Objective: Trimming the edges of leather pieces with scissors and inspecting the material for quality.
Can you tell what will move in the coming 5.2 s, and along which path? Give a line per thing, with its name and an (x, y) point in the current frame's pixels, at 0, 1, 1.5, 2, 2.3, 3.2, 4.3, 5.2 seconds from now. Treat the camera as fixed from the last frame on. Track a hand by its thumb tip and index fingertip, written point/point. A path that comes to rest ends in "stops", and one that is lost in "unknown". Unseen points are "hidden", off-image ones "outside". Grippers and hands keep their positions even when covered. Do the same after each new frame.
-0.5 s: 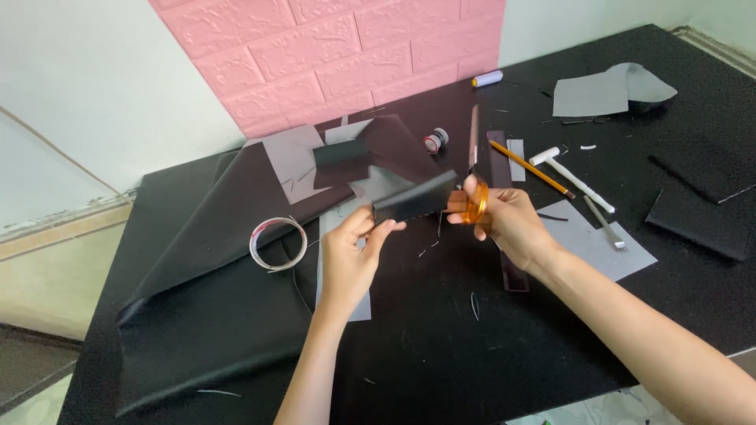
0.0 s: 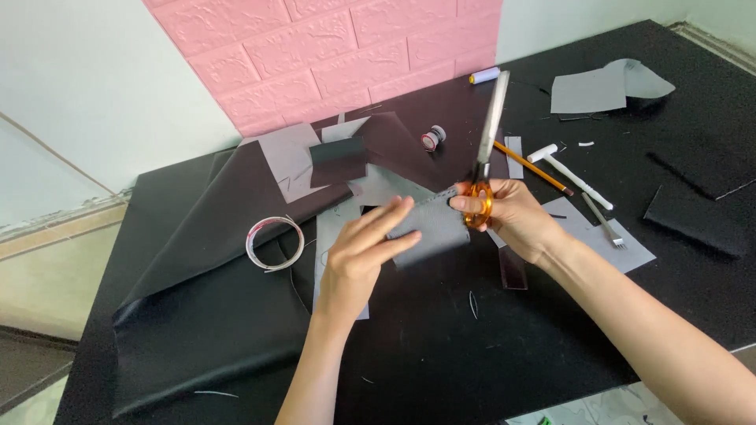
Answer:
orange-handled scissors: (484, 159) (478, 164) (481, 161) (484, 161) (483, 161) (480, 161) (455, 180) (453, 185)
stitched black leather wallet: (426, 227) (420, 227) (424, 228) (425, 229) (424, 230) (422, 232) (407, 222) (409, 224)
left hand: (394, 233)/(424, 232) (396, 215)/(402, 203) (392, 221)/(402, 208) (395, 221)/(404, 213) (401, 221)/(407, 207) (398, 216)/(406, 206) (380, 207)/(392, 198) (421, 242)/(422, 230)
right hand: (449, 198)/(452, 198) (444, 205)/(448, 200) (447, 201)/(450, 198) (449, 203)/(451, 196) (449, 204)/(451, 197) (447, 199)/(449, 201) (426, 227)/(434, 218) (434, 231)/(445, 220)

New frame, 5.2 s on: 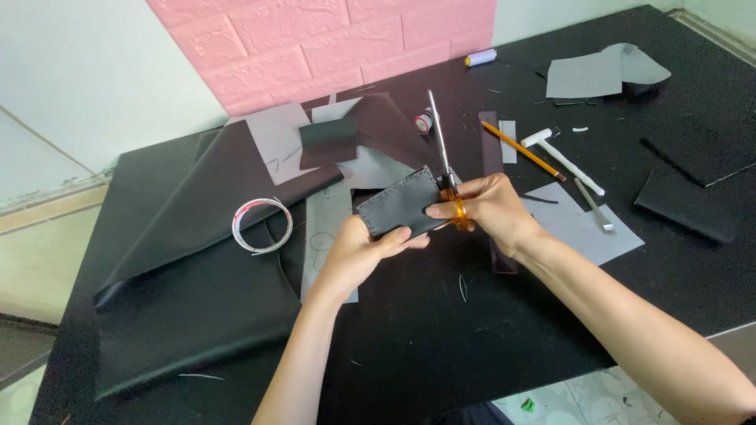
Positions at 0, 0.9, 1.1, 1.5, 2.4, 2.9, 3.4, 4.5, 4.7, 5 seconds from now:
orange-handled scissors: (445, 168) (431, 181) (423, 187) (426, 188) (473, 153) (474, 155) (472, 153) (478, 156) stops
stitched black leather wallet: (400, 207) (382, 201) (377, 207) (378, 205) (336, 224) (359, 214) (360, 214) (382, 211) (380, 208) (397, 197)
left hand: (413, 225)/(413, 213) (355, 187)/(367, 156) (344, 188)/(367, 163) (336, 182)/(369, 159) (332, 195)/(328, 210) (340, 179)/(362, 180) (351, 173)/(369, 177) (363, 191)/(365, 168) (349, 186)/(387, 170) (344, 198)/(379, 189)
right hand: (426, 214)/(436, 204) (401, 217)/(408, 227) (393, 226)/(398, 232) (390, 231)/(396, 234) (495, 168)/(495, 160) (499, 173)/(496, 166) (495, 170)/(490, 160) (391, 247)/(396, 210) (419, 208)/(412, 185) (448, 180)/(446, 149)

